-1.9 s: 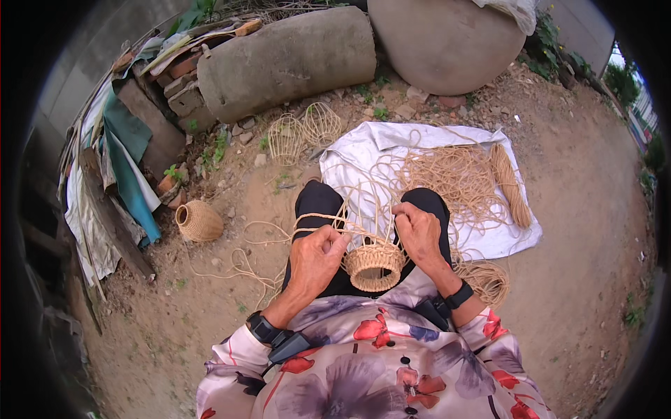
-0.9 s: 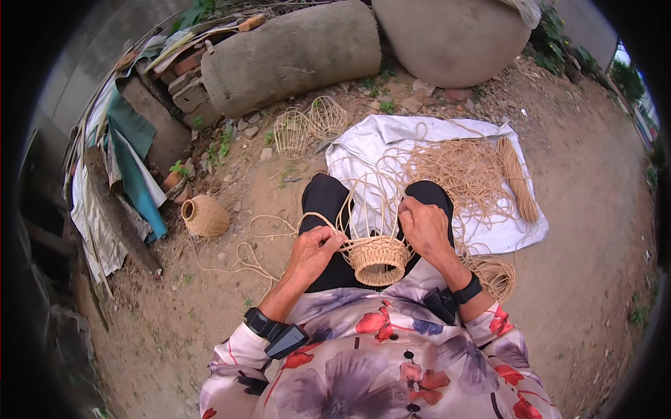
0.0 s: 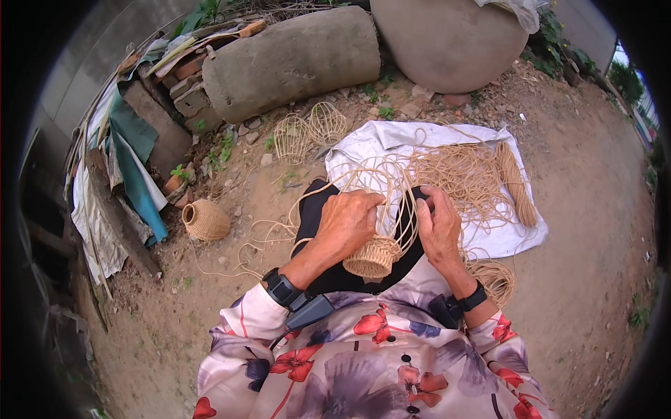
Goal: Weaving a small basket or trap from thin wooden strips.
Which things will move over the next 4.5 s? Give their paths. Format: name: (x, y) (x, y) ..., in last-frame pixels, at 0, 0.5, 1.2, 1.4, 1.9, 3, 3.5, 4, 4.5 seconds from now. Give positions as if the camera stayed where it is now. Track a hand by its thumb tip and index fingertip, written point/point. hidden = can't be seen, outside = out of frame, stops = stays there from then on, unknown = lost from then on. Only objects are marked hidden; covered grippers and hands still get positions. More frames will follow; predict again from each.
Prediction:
partly woven basket with upright ribs: (374, 241) (374, 239) (373, 244) (375, 244) (377, 241) (372, 229) stops
long thin weaving strand: (307, 195) (315, 191) (335, 193) (341, 187) (337, 218) (327, 196) (345, 216) (347, 202) (335, 189)
left hand: (373, 207)/(380, 200) (355, 228)/(356, 214) (355, 197)/(361, 199) (359, 206)/(357, 201) (330, 232)/(331, 226) (330, 208)/(336, 216) (352, 227)/(351, 235) (345, 218)/(346, 219) (359, 196)/(357, 192)
right hand: (424, 203)/(425, 191) (408, 204)/(405, 192) (409, 210)/(404, 203) (411, 210)/(404, 202) (415, 205)/(404, 197) (413, 213)/(422, 191) (386, 211)/(408, 175) (391, 203)/(410, 173) (393, 200)/(410, 180)

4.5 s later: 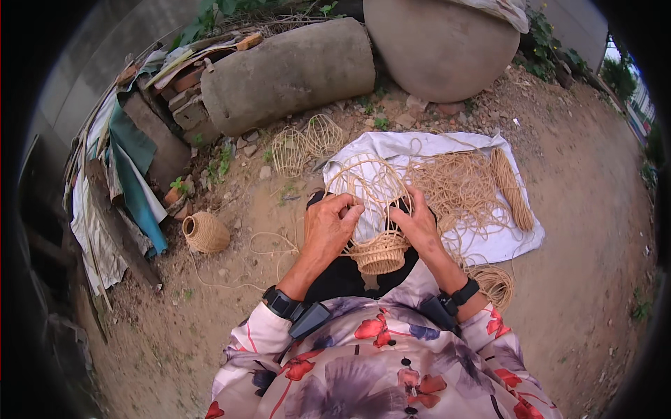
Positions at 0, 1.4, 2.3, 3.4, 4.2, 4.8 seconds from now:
partly woven basket with upright ribs: (375, 237) (372, 230) (388, 245) (384, 236) (382, 236) (382, 250)
long thin weaving strand: (333, 201) (342, 228) (310, 213) (260, 259) (210, 287) (313, 261)
left hand: (358, 208)/(355, 204) (349, 232)/(349, 224) (290, 222)/(288, 223) (237, 250)/(231, 235) (188, 292)/(187, 294) (345, 274)/(350, 268)
right hand: (390, 211)/(407, 191) (395, 208)/(412, 174) (405, 215)/(420, 182) (399, 198)/(409, 187) (392, 193)/(403, 186) (378, 182)/(374, 176)

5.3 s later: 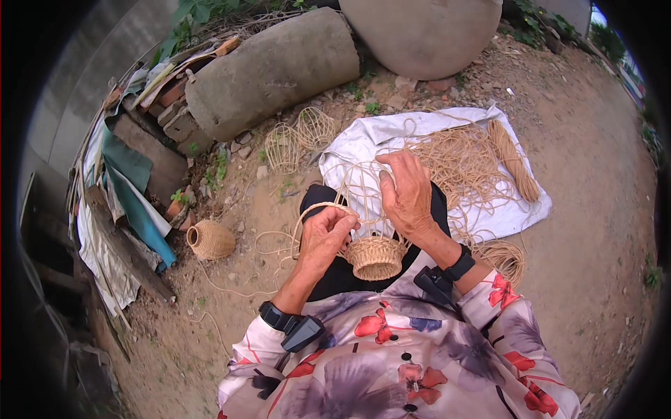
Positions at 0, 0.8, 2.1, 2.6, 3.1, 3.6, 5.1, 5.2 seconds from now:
long thin weaving strand: (320, 205) (337, 205) (358, 199) (338, 199) (344, 223) (331, 231) (430, 223) (431, 223)
left hand: (353, 217)/(353, 219) (366, 229)/(365, 214) (353, 209)/(349, 204) (356, 231)/(354, 208) (334, 233)/(340, 214) (321, 239)/(323, 242) (341, 248)/(340, 235) (344, 244)/(342, 233)
right hand: (387, 177)/(384, 160) (377, 193)/(378, 175) (390, 199)/(388, 183) (391, 198)/(388, 183) (390, 195)/(391, 176) (393, 191)/(395, 174) (526, 220)/(530, 232) (517, 218)/(524, 222)

